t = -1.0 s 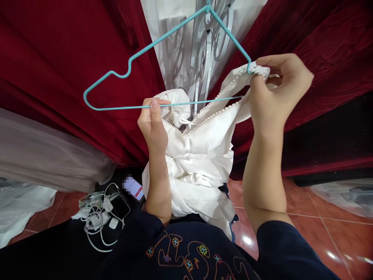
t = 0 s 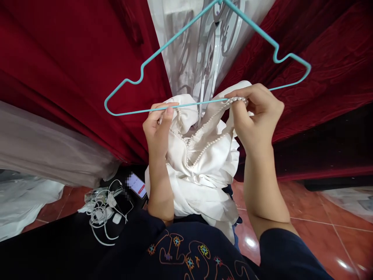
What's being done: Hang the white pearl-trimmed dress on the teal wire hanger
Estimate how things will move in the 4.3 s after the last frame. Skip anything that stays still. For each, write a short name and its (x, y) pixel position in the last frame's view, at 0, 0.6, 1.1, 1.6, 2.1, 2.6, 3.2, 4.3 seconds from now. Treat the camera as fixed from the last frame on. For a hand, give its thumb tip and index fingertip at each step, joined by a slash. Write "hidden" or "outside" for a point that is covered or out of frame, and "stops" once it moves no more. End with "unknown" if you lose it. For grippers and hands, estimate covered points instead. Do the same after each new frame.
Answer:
teal wire hanger: (204, 103) (215, 103) (218, 103) (217, 100) (212, 94) (206, 96) (204, 99) (204, 101)
white pearl-trimmed dress: (198, 165) (189, 160) (191, 163) (193, 163) (198, 151) (195, 157) (191, 155) (196, 157)
left hand: (171, 108)/(177, 108) (102, 88)/(106, 61) (111, 90)/(120, 56) (165, 80)/(163, 59) (154, 75)/(162, 56) (158, 78)/(157, 54) (113, 88)/(116, 63) (162, 107)/(170, 105)
right hand: (236, 102)/(224, 102) (251, 109)/(231, 101) (250, 108)/(232, 100) (248, 105)/(234, 96) (349, 63)/(368, 60) (293, 41)/(305, 13) (229, 101)/(225, 98) (246, 96)/(248, 83)

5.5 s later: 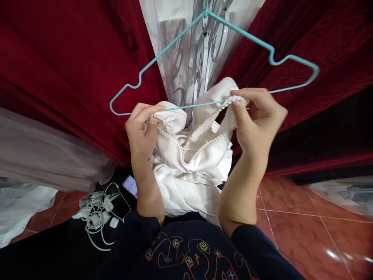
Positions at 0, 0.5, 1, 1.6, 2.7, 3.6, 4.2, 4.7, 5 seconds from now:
teal wire hanger: (205, 104) (206, 106) (212, 106) (210, 105) (213, 106) (205, 106) (198, 109) stops
white pearl-trimmed dress: (191, 167) (186, 166) (187, 160) (195, 160) (196, 157) (198, 154) (188, 154) stops
left hand: (162, 112)/(168, 112) (106, 122)/(111, 114) (125, 63)/(135, 46) (170, 111)/(174, 102) (181, 105)/(167, 108) (181, 102)/(169, 109) (174, 117)/(169, 117) (140, 97)/(132, 85) (135, 84)/(128, 83)
right hand: (234, 103)/(231, 99) (230, 106)/(227, 107) (232, 108)/(227, 107) (231, 107)/(227, 106) (300, 121)/(312, 113) (270, 77)/(300, 48) (210, 123)/(211, 107) (214, 114)/(211, 106) (212, 111)/(211, 105)

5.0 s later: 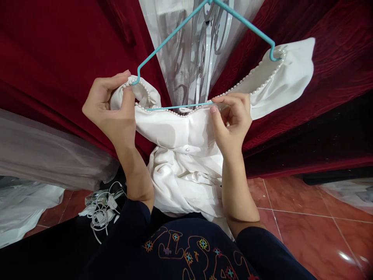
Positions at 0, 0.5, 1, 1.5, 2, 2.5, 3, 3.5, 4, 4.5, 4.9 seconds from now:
teal wire hanger: (198, 105) (196, 105) (191, 106) (194, 103) (189, 104) (195, 102) (205, 104) (218, 104) (219, 104) (216, 103) (216, 103)
white pearl-trimmed dress: (188, 154) (188, 152) (185, 157) (191, 156) (194, 154) (194, 163) (193, 168) (187, 163) (189, 163) (188, 162) (186, 165)
left hand: (131, 82)/(124, 81) (111, 116)/(108, 111) (141, 121)/(138, 118) (158, 110)/(159, 106) (158, 109)/(156, 105) (163, 109)/(165, 106) (167, 121)/(166, 118) (119, 104)/(121, 93) (122, 100)/(125, 92) (139, 75)/(142, 66) (149, 87)/(144, 76)
right hand: (214, 108)/(213, 102) (215, 103)/(213, 102) (209, 104)/(209, 103) (234, 92)/(240, 78) (296, 49)/(284, 54) (283, 101)/(285, 96) (227, 103)/(222, 102) (237, 108)/(228, 104) (236, 106)/(229, 102) (226, 104)/(221, 105) (228, 104)/(224, 104)

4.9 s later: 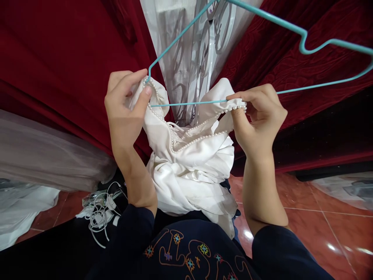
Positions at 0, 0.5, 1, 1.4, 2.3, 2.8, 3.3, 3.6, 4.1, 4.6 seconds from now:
teal wire hanger: (219, 102) (214, 99) (211, 101) (209, 101) (203, 102) (203, 103) (202, 102) (199, 102) (198, 104) (192, 102)
white pearl-trimmed dress: (189, 163) (198, 161) (198, 159) (198, 154) (196, 153) (193, 152) (194, 152) (189, 151) (192, 154) (195, 155)
left hand: (152, 85)/(148, 74) (183, 104)/(192, 98) (176, 95)/(176, 101) (174, 97)/(174, 102) (180, 95)/(178, 103) (161, 112)/(168, 110) (126, 87)/(127, 78) (100, 96)/(98, 93) (160, 113)/(154, 102) (151, 103)/(150, 105)
right hand: (231, 103)/(226, 103) (230, 101)/(225, 99) (272, 123)/(283, 115) (300, 94)/(318, 97) (243, 86)/(249, 77) (214, 111)/(211, 102) (210, 107)/(211, 103) (209, 102)/(210, 104) (208, 103)/(210, 103) (248, 74)/(269, 53)

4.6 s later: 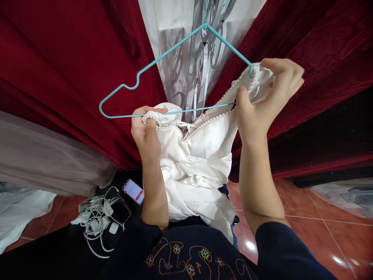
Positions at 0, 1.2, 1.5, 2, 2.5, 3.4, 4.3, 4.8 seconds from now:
teal wire hanger: (189, 110) (206, 111) (208, 111) (209, 112) (208, 111) (212, 107) (204, 104) (200, 104)
white pearl-trimmed dress: (192, 159) (192, 167) (190, 165) (188, 167) (188, 164) (188, 164) (191, 153) (187, 157)
left hand: (153, 110)/(151, 113) (137, 126)/(140, 122) (109, 97)/(113, 82) (130, 94)/(137, 85) (102, 84)/(105, 58) (154, 91)/(154, 75) (156, 92)/(154, 85) (153, 89)/(150, 82)
right hand: (240, 87)/(258, 70) (225, 110)/(221, 110) (228, 112)/(223, 111) (226, 115)/(222, 111) (226, 114)/(221, 110) (226, 113)/(224, 105) unknown

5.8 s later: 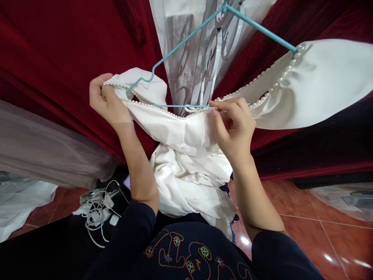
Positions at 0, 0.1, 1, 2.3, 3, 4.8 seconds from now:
teal wire hanger: (207, 106) (205, 106) (197, 106) (215, 105) (225, 104) (208, 105)
white pearl-trimmed dress: (189, 154) (188, 154) (198, 160) (197, 169) (192, 165) hidden
left hand: (108, 85)/(110, 79) (110, 99)/(110, 90) (166, 107)/(165, 108) (155, 119)/(159, 117) (157, 72)/(153, 51) (177, 108)/(164, 108)
right hand: (214, 112)/(207, 105) (215, 109)/(208, 105) (245, 94)/(263, 74) (239, 108)/(236, 103) (238, 108)/(235, 106) unknown

